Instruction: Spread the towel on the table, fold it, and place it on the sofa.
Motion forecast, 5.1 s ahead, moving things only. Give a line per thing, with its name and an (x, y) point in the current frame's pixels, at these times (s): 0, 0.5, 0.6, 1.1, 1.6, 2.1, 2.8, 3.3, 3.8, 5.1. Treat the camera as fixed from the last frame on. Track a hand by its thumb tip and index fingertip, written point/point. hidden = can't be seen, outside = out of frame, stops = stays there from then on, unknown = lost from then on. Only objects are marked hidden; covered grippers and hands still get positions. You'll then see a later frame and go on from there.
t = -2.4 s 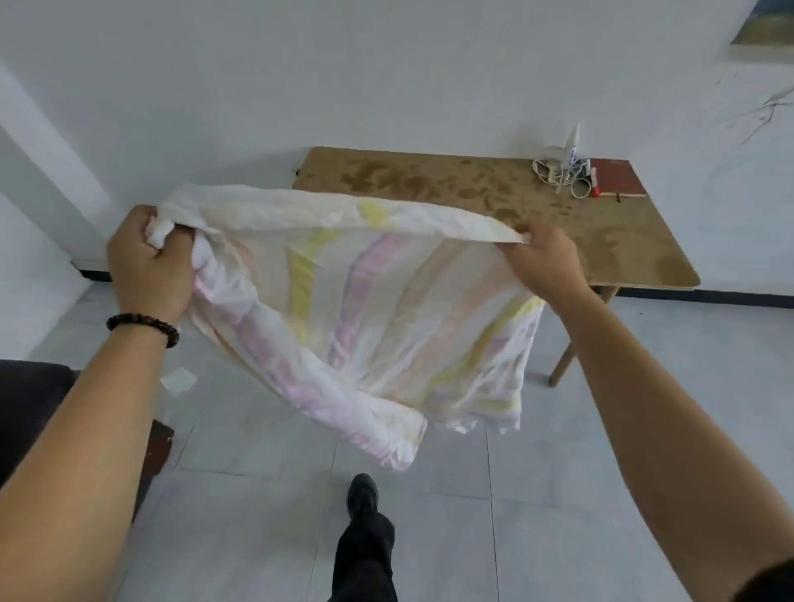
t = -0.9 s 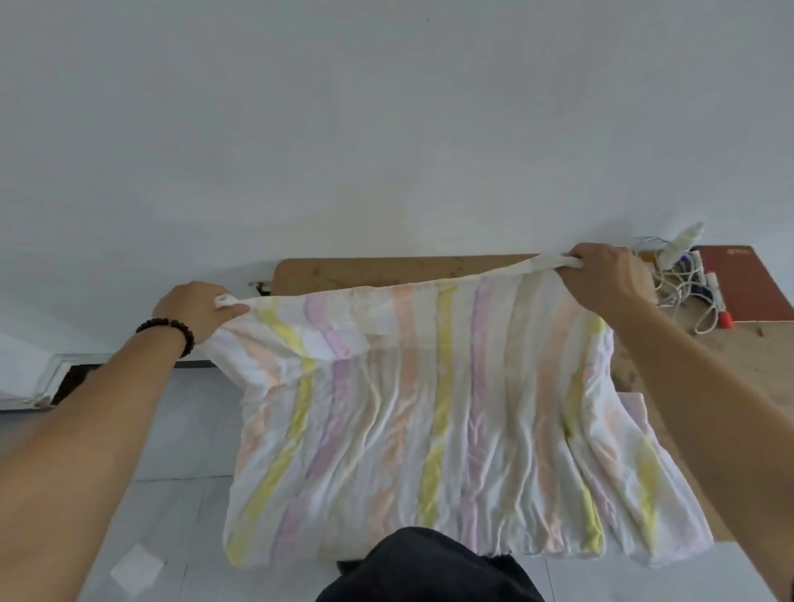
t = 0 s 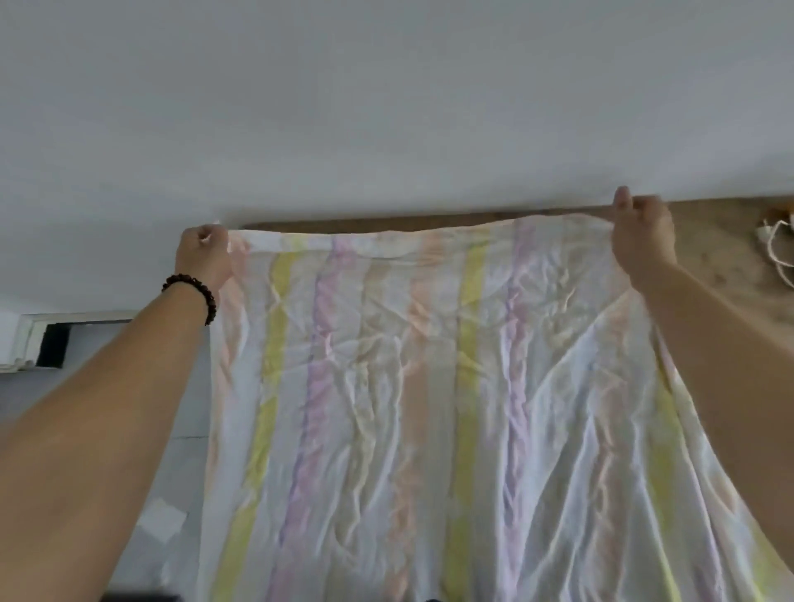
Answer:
white towel with pastel stripes: (440, 416) (445, 415) (433, 412) (409, 409) (401, 398) (415, 396) (510, 430) (608, 415) (606, 387) (620, 413)
left hand: (222, 224)/(220, 226) (278, 388)/(240, 359) (262, 401)/(222, 378) (212, 282)/(211, 272) (191, 231)/(182, 230) (275, 278)/(246, 254) (523, 313)/(505, 279) (642, 281)/(623, 279) (670, 216)/(662, 196) (658, 331)/(647, 309)
right hand: (620, 189)/(613, 218) (359, 337)/(369, 292) (341, 346)/(358, 295) (340, 342)/(360, 292) (341, 341)/(360, 291) (348, 334)/(375, 286) (631, 350)/(655, 323) (781, 330)/(785, 328) (769, 254)/(774, 218) (764, 388)/outside

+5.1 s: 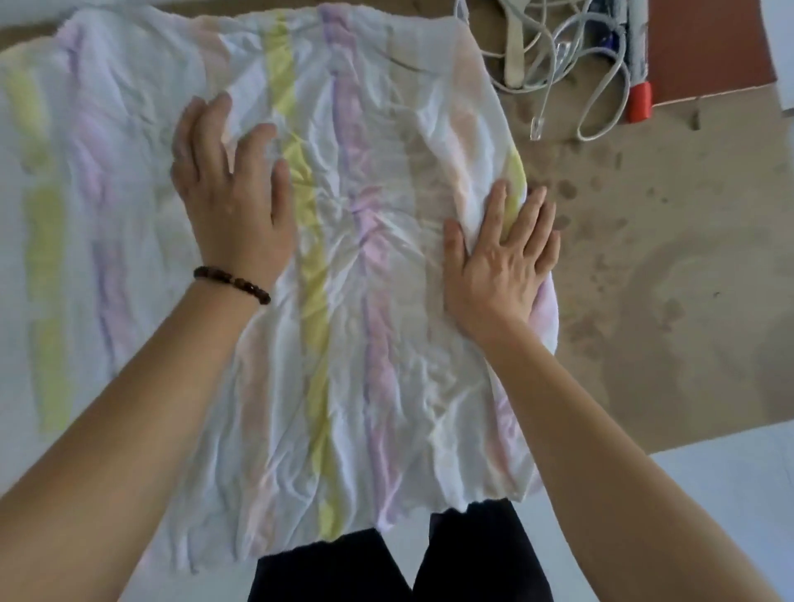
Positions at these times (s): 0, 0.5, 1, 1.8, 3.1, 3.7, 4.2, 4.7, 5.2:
white towel with pastel stripes: (254, 285) (220, 348) outside outside (514, 345) hidden outside (599, 205) (458, 269)
left hand: (272, 159)/(263, 131) (536, 442)/(523, 442) outside outside outside outside outside (747, 369)/(787, 362) (701, 400)/(668, 389)
right hand: (454, 225)/(505, 185) (538, 319)/(565, 330) (624, 385)/(582, 367) outside (629, 204)/(612, 217) outside outside outside/(682, 12) (644, 141)/(635, 175)

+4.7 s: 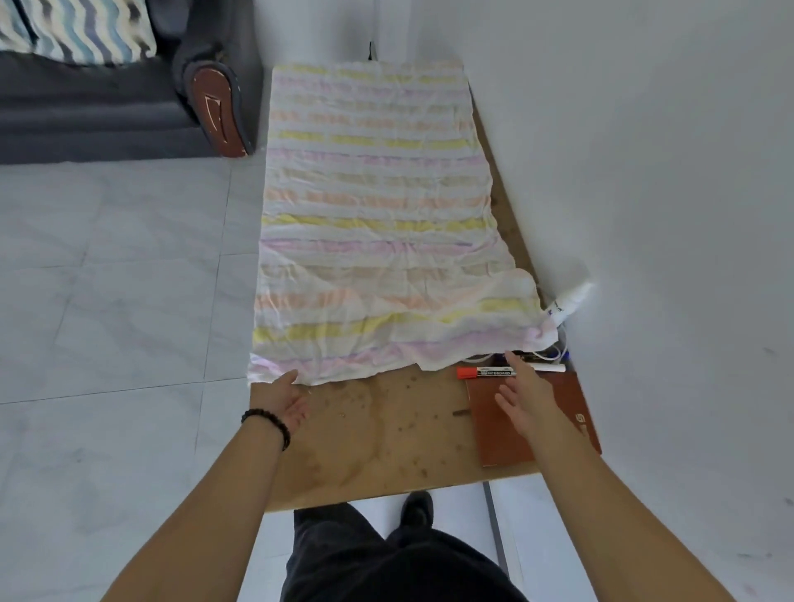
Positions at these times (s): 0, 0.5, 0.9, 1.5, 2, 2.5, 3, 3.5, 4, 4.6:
white towel with pastel stripes: (385, 223) (372, 210) (366, 206) (381, 223) (392, 244) (377, 226) (374, 227) (382, 229) (386, 231) (350, 220)
left hand: (299, 377)/(300, 385) (286, 362)/(293, 361) (230, 339)/(261, 350) (221, 370)/(234, 375) (228, 407)/(230, 408) (161, 359)/(169, 366) (237, 408)/(243, 430) (297, 407)/(300, 406) (251, 392)/(262, 393) (198, 352)/(200, 353)
right hand: (501, 355)/(503, 365) (431, 331)/(420, 354) (490, 298)/(484, 304) (607, 321)/(601, 322) (578, 354)/(584, 374) (576, 331)/(569, 350) (491, 375)/(489, 399) (456, 376)/(455, 385) (512, 357)/(507, 362) (518, 321)/(522, 331)

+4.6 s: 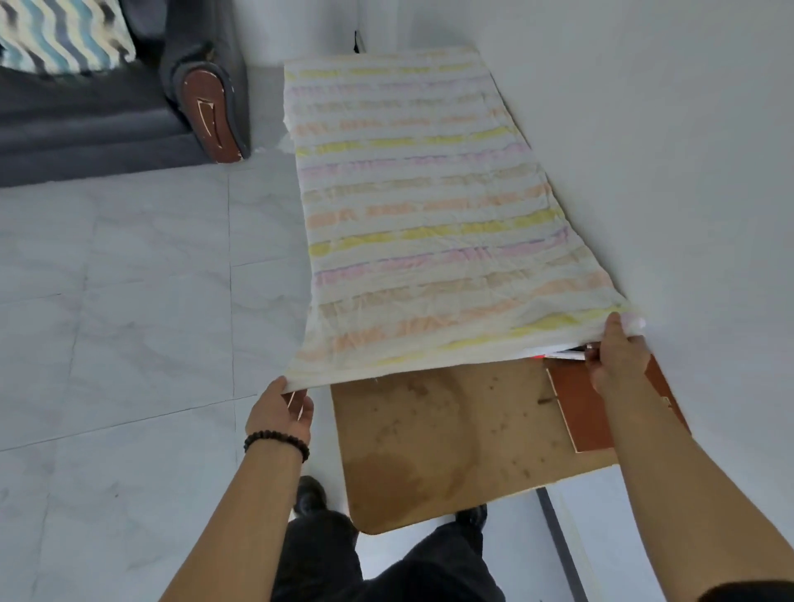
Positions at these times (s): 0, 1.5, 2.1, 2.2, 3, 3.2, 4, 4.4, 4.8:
white towel with pastel stripes: (434, 223) (386, 147) (400, 134) (404, 133) (429, 148) (430, 154) (417, 127) (399, 135) (400, 140)
left hand: (290, 377)/(293, 378) (274, 143)/(277, 144) (391, 101)/(392, 92) (423, 107)/(428, 96) (508, 111)/(507, 110) (510, 106)/(504, 115) (441, 115)/(449, 110) (373, 142)/(374, 135) (368, 121)/(369, 120)
right hand: (613, 311)/(615, 320) (464, 113)/(473, 112) (473, 126)/(484, 127) (474, 145)/(485, 145) (510, 159)/(521, 162) (547, 194)/(552, 208) (442, 162)/(468, 168) (392, 169)/(419, 183) (354, 166)/(379, 176)

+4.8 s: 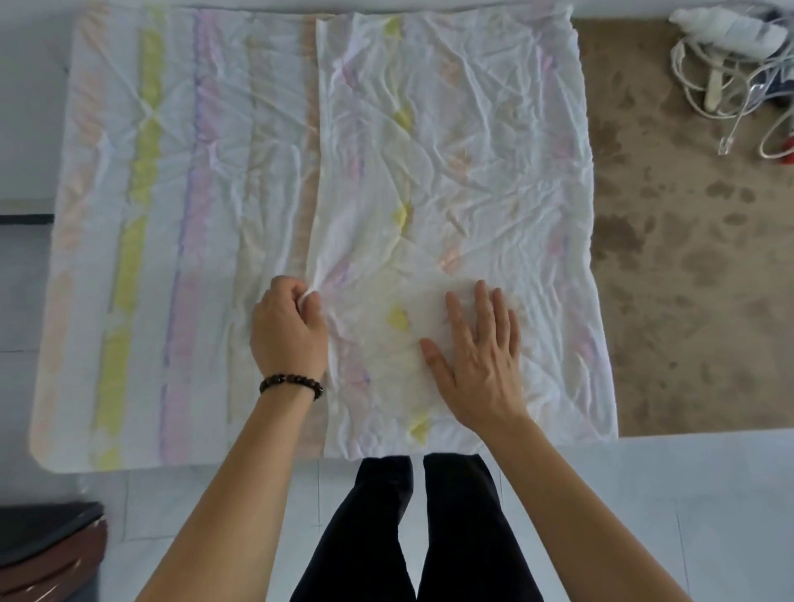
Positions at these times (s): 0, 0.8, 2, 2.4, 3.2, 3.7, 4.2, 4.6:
white towel with pastel stripes: (323, 236) (329, 258) (362, 236) (362, 236) (363, 212) (378, 214) (306, 217) (341, 217)
left hand: (311, 290)/(302, 288) (396, 315)/(364, 283) (265, 469)/(237, 429) (56, 365)/(21, 346) (11, 340)/(70, 368) (83, 301)/(120, 321) outside outside
right hand: (430, 339)/(456, 293) (502, 351)/(553, 308) (406, 418)/(420, 370) (132, 290)/(135, 239) (118, 274)/(121, 223) (121, 274)/(121, 222) outside (30, 205)/(46, 203)

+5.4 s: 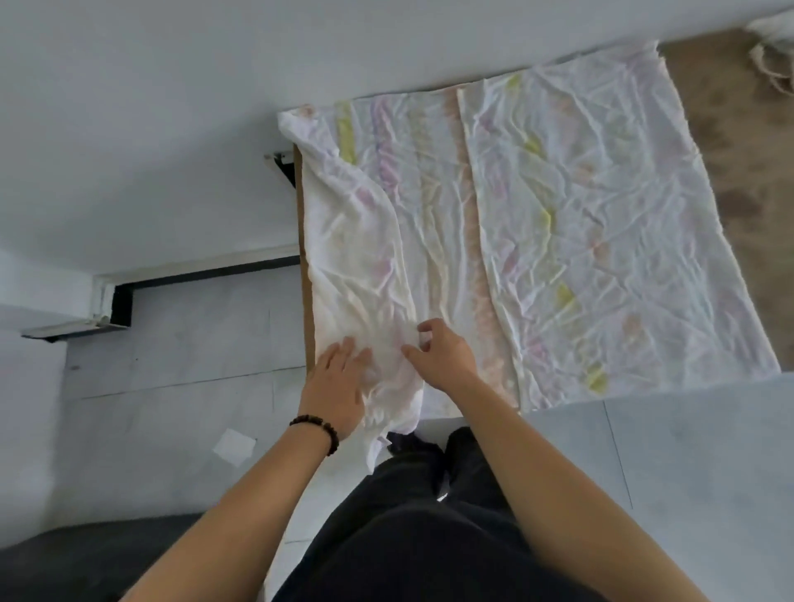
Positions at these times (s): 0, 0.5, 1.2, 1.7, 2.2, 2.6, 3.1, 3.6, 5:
white towel with pastel stripes: (515, 242) (510, 256) (482, 259) (525, 265) (533, 273) (523, 271) (513, 274) (540, 298) (558, 301)
left hand: (357, 379)/(365, 346) (347, 236)/(370, 224) (365, 153)/(367, 155) (450, 80)/(453, 73) (566, 51)/(569, 46) (666, 108)/(661, 100) (640, 154)/(675, 115) (502, 98)/(505, 76) (524, 106)/(524, 78)
right hand: (406, 343)/(421, 327) (412, 344)/(410, 322) (390, 317)/(396, 338) (521, 370)/(529, 413) (676, 346)/(694, 387) (770, 334)/(786, 361) (710, 295)/(771, 285) (622, 155)/(628, 116) (573, 79)/(600, 57)

